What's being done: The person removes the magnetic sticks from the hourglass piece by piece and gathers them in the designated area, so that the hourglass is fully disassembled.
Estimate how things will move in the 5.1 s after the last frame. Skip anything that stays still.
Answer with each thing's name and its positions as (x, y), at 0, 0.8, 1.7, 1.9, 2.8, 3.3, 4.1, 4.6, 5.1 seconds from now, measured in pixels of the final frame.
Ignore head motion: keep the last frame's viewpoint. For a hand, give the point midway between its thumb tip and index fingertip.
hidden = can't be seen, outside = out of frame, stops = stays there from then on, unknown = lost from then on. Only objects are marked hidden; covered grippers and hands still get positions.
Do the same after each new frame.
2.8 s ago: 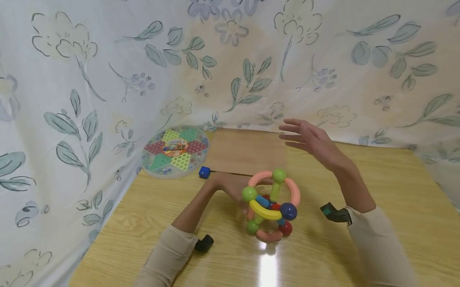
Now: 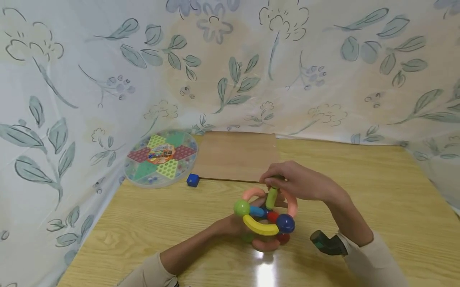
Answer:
green magnetic ball: (276, 179) (295, 158) (317, 150) (317, 151) (308, 146) (305, 148) (308, 138) stops
pink curved magnetic stick: (292, 203) (289, 216) (289, 217) (290, 217) (291, 217) (289, 218) stops
pink curved magnetic stick: (252, 193) (247, 205) stops
dark blue magnetic ball: (285, 223) (283, 238) stops
right hand: (266, 185) (279, 162) (314, 150) (317, 152) (316, 148) (308, 150) (312, 141) stops

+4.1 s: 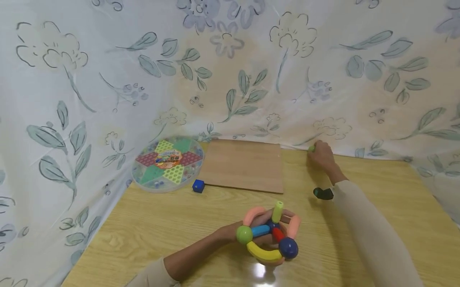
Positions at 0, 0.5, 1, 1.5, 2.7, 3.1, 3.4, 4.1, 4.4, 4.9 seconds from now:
right hand: (316, 151) (317, 152) (318, 153) (319, 153) (312, 150) (311, 149) (311, 147) (309, 157) (300, 186) (297, 221)

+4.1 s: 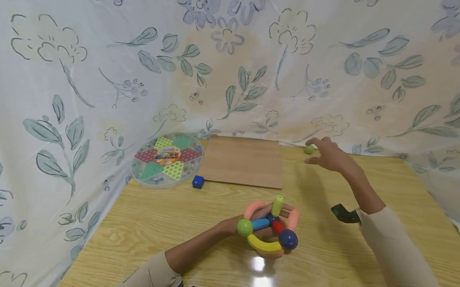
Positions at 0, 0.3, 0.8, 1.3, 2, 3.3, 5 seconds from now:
pink curved magnetic stick: (293, 218) (292, 218) (293, 219) (295, 219) (305, 205) (306, 166) (300, 168)
right hand: (308, 154) (299, 182) (296, 215) (300, 222) (309, 210) (308, 166) (259, 211)

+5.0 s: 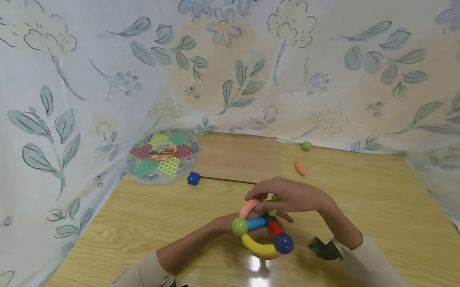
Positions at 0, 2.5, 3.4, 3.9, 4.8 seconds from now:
pink curved magnetic stick: (249, 206) (259, 200) (257, 203) (256, 204) (308, 136)
right hand: (254, 209) (269, 196) (254, 216) (251, 213) (305, 136)

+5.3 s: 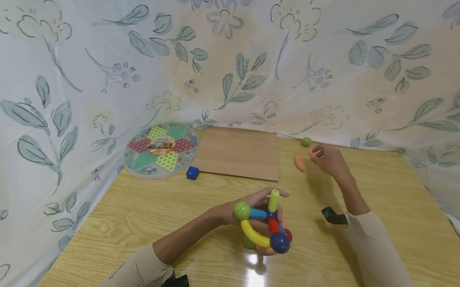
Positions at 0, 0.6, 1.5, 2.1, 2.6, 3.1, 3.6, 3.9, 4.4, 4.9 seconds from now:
pink curved magnetic stick: (314, 152) (303, 163) stops
dark blue magnetic ball: (280, 243) (280, 243) (282, 234) (282, 233) (286, 222) (289, 208) (289, 212) (289, 211) (291, 209) (291, 196)
right hand: (314, 154) (307, 160) (299, 154) (279, 241) (282, 232) (285, 219) (283, 225) (281, 223) (282, 218) (283, 216)

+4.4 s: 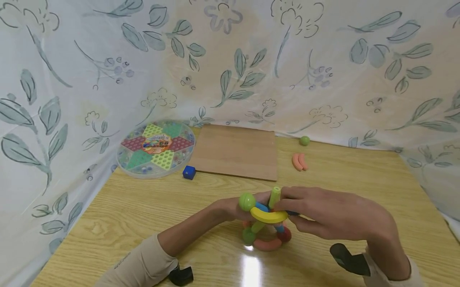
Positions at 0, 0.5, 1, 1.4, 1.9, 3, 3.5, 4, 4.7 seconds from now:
dark blue magnetic ball: (293, 211) (292, 198) (302, 180) (321, 139) (324, 154) (318, 149) hidden hidden (307, 142)
right hand: (283, 221) (284, 219) (294, 187) (315, 139) (321, 150) (323, 147) unknown

